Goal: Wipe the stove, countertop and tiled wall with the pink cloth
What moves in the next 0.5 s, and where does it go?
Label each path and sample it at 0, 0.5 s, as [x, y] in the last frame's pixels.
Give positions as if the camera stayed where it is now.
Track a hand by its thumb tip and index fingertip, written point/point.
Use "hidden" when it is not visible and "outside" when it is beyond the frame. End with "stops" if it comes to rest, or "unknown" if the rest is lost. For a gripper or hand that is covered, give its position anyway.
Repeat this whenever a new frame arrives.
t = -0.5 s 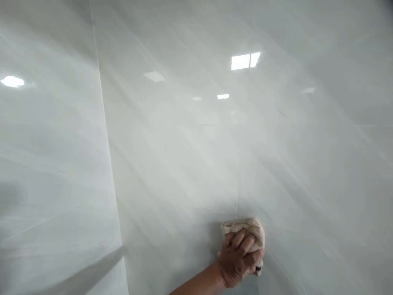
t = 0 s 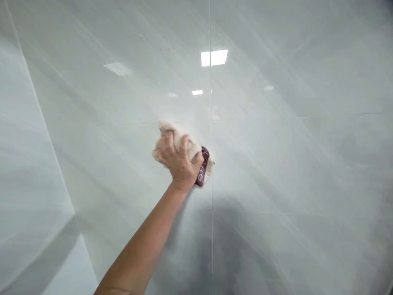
pale pink cloth with maroon patch: [183, 153] [247, 221]
left hand: [202, 154]/[189, 140] [256, 237]/[266, 227]

